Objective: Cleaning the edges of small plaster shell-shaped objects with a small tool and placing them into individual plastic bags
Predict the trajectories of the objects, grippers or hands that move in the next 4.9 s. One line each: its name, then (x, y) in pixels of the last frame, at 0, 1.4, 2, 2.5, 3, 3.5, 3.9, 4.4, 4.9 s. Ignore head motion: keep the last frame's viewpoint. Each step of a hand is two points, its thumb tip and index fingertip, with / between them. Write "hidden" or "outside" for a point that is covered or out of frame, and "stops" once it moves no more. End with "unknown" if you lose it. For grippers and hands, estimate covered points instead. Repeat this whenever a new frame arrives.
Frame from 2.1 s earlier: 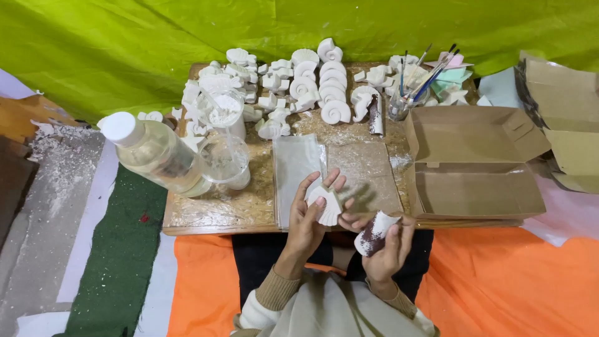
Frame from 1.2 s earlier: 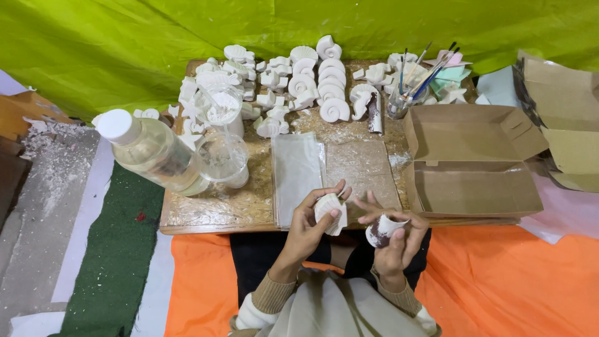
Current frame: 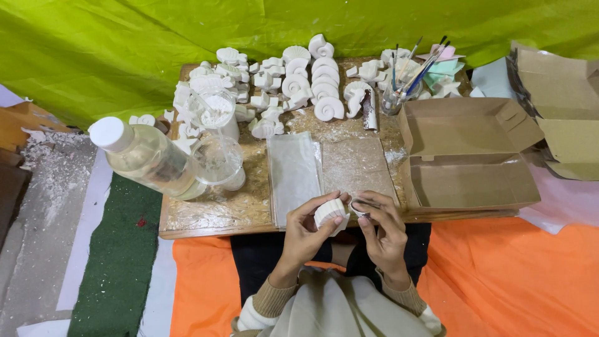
right hand: (359, 215)/(353, 204) (356, 212)/(343, 209) (354, 215)/(341, 213) (349, 216)/(337, 215) (351, 216)/(336, 215) (354, 216)/(340, 214) (364, 210)/(358, 201) (343, 207)/(362, 193) (352, 217)/(354, 208)

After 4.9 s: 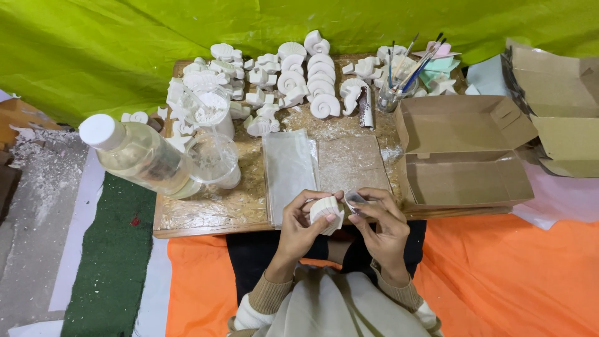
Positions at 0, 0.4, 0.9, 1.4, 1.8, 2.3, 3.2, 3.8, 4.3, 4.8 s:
left hand: (339, 215)/(335, 193) (342, 220)/(335, 198) (340, 218)/(335, 197) (339, 219)/(337, 200) (339, 220)/(336, 202) (336, 218)/(333, 200) (339, 222)/(336, 200) (339, 224)/(338, 204) stops
right hand: (347, 214)/(349, 205) (346, 215)/(341, 207) (346, 214)/(339, 209) (349, 212)/(340, 207) (347, 213)/(340, 205) (345, 213)/(337, 207) (352, 217)/(344, 212) (352, 215)/(340, 213) (352, 214)/(341, 213) (356, 214)/(345, 214)

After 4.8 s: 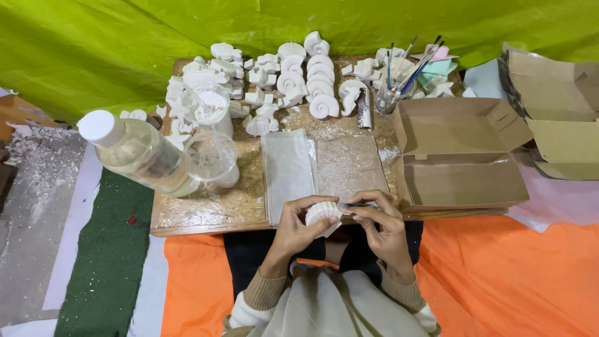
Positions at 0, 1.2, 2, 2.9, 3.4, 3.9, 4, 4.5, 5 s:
curled piece of dusty maroon sandpaper: (356, 207) (359, 194) (355, 193) (351, 197) (358, 191) (357, 194) (361, 191) (353, 205) (355, 210)
left hand: (335, 222)/(337, 203) (337, 224)/(338, 204) (342, 223)/(340, 202) (339, 219)/(333, 199) (338, 218)/(331, 194) (339, 218)/(335, 195) (340, 219)/(336, 197) (330, 209)/(331, 193) (330, 212)/(331, 198)
right hand: (354, 211)/(343, 211) (344, 201)/(353, 183) (337, 204)/(348, 183) (332, 208)/(342, 183) (343, 201)/(353, 180) (338, 205)/(354, 182) (346, 199)/(358, 180) (350, 215)/(348, 210) (346, 215)/(340, 205)

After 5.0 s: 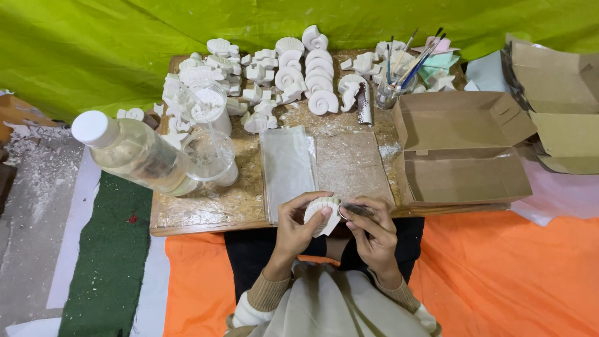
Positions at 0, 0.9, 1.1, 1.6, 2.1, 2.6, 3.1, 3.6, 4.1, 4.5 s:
curled piece of dusty maroon sandpaper: (357, 211) (360, 208) (360, 208) (361, 207) (360, 209) (359, 209) (360, 201) (356, 195) (355, 192) (352, 206)
left hand: (331, 212)/(331, 198) (337, 214)/(336, 199) (337, 211)/(335, 198) (339, 212)/(337, 198) (339, 215)/(336, 200) (337, 214)/(335, 201) (337, 217)/(339, 203) (336, 214)/(339, 201) (317, 195)/(321, 184) (327, 204)/(324, 192)
right hand: (347, 216)/(341, 206) (349, 216)/(344, 207) (349, 216)/(345, 207) (350, 214)/(344, 206) (353, 218)/(346, 209) (352, 218)/(346, 210) (350, 215)/(354, 190) (346, 212)/(350, 178) (356, 200)/(349, 191) (354, 219)/(343, 206)

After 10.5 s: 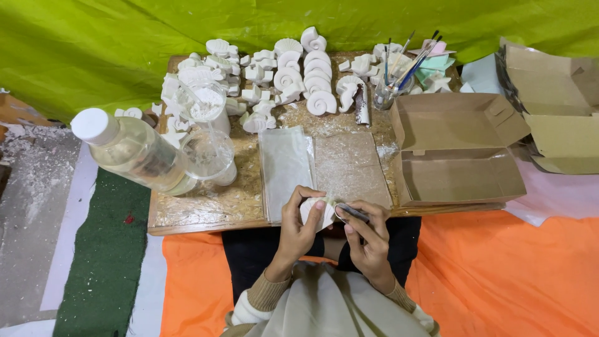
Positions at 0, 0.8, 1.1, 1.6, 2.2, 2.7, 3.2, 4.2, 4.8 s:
curled piece of dusty maroon sandpaper: (352, 213) (354, 210) (355, 204) (356, 199) (360, 191) (346, 211) stops
left hand: (320, 201)/(325, 195) (327, 204)/(324, 201) (327, 205)/(325, 200) (330, 207)/(331, 201) (328, 206)/(330, 202) (316, 195)/(322, 192) (325, 205)/(322, 199) stops
right hand: (346, 221)/(337, 208) (348, 217)/(338, 206) (351, 213)/(340, 200) (337, 213)/(348, 192) (349, 202)/(351, 187) (348, 221)/(341, 216) (345, 224)/(340, 209) (347, 222)/(342, 209) (340, 222)/(338, 205)

